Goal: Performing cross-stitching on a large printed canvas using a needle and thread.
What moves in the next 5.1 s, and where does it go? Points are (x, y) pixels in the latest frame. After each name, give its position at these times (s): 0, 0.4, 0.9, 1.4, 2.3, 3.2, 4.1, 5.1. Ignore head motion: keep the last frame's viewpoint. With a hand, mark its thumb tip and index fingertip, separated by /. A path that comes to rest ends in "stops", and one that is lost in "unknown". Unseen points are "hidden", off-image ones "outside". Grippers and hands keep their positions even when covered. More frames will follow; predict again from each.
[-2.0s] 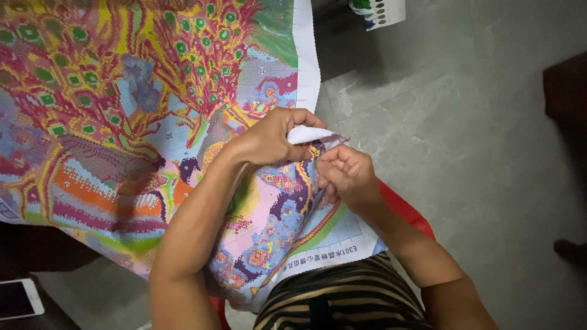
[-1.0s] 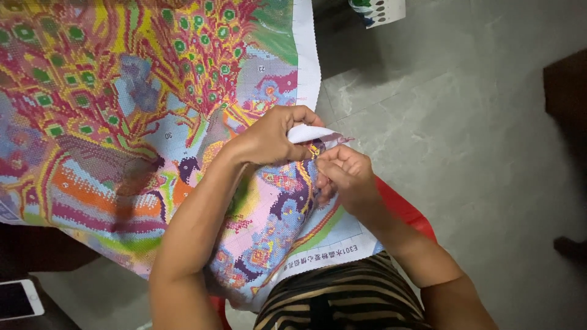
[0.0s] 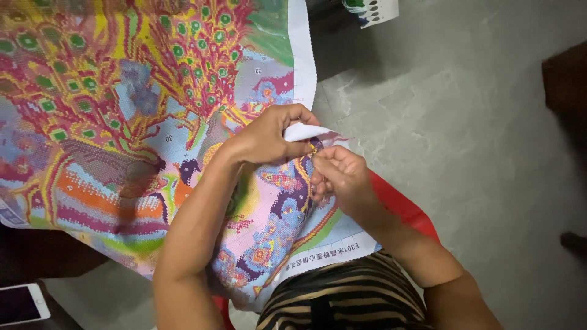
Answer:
left hand: (309, 151)/(321, 127) (305, 149)/(317, 126) (304, 147)/(313, 123) stops

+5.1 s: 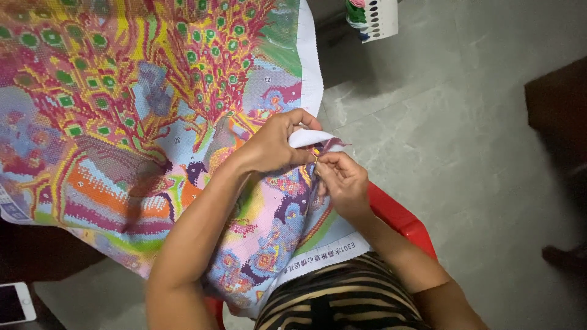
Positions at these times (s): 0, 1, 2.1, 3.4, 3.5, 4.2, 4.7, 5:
needle with pink thread: (316, 159) (316, 163) (316, 161) (315, 156) (315, 156) (314, 144) (375, 154) (319, 159)
right hand: (319, 167)/(318, 162) (320, 173)/(320, 166) (319, 167)/(318, 163) (315, 160)/(314, 157) (316, 160)/(315, 157) (328, 147)/(327, 142) (360, 162)/(359, 160) (321, 166)/(321, 166)

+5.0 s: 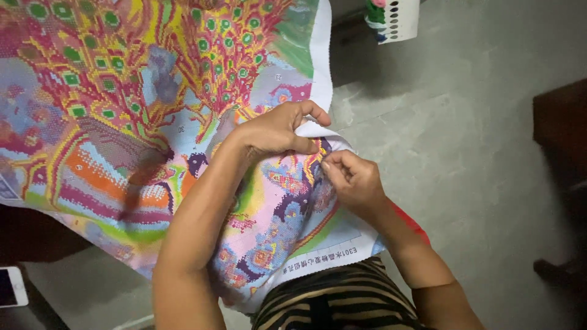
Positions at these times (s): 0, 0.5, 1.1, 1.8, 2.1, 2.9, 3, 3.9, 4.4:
needle with pink thread: (323, 160) (324, 159) (323, 143) hidden hidden hidden hidden (328, 172) (326, 166)
left hand: (314, 153)/(325, 128) (318, 152)/(330, 127) (317, 157)/(331, 127) (319, 156)/(337, 131) (319, 157)/(337, 130) (327, 161)/(337, 136) (327, 161)/(334, 141) stops
right hand: (324, 167)/(324, 168) (331, 155)/(328, 155) (329, 141)/(330, 147) unknown

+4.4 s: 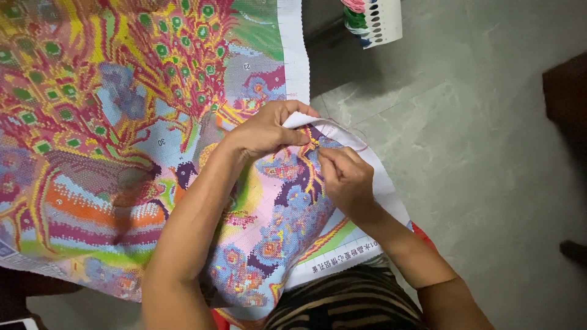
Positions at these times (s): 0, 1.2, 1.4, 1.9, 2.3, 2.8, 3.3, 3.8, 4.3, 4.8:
left hand: (311, 143)/(318, 119) (311, 141)/(316, 119) (311, 142)/(315, 119) (313, 142)/(316, 119) (312, 141)/(313, 118) (310, 141)/(310, 117) stops

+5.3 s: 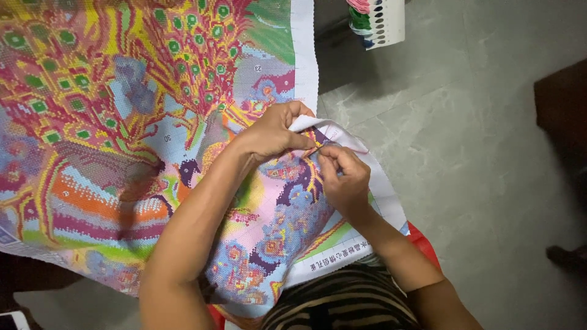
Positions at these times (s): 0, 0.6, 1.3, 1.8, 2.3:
needle with pink thread: (317, 150) (318, 151) (314, 140) (342, 98) hidden
right hand: (321, 155)/(320, 152) (322, 154)/(319, 151) (320, 144)/(317, 140) (352, 88)/(350, 95) (506, 17)/(523, 3)

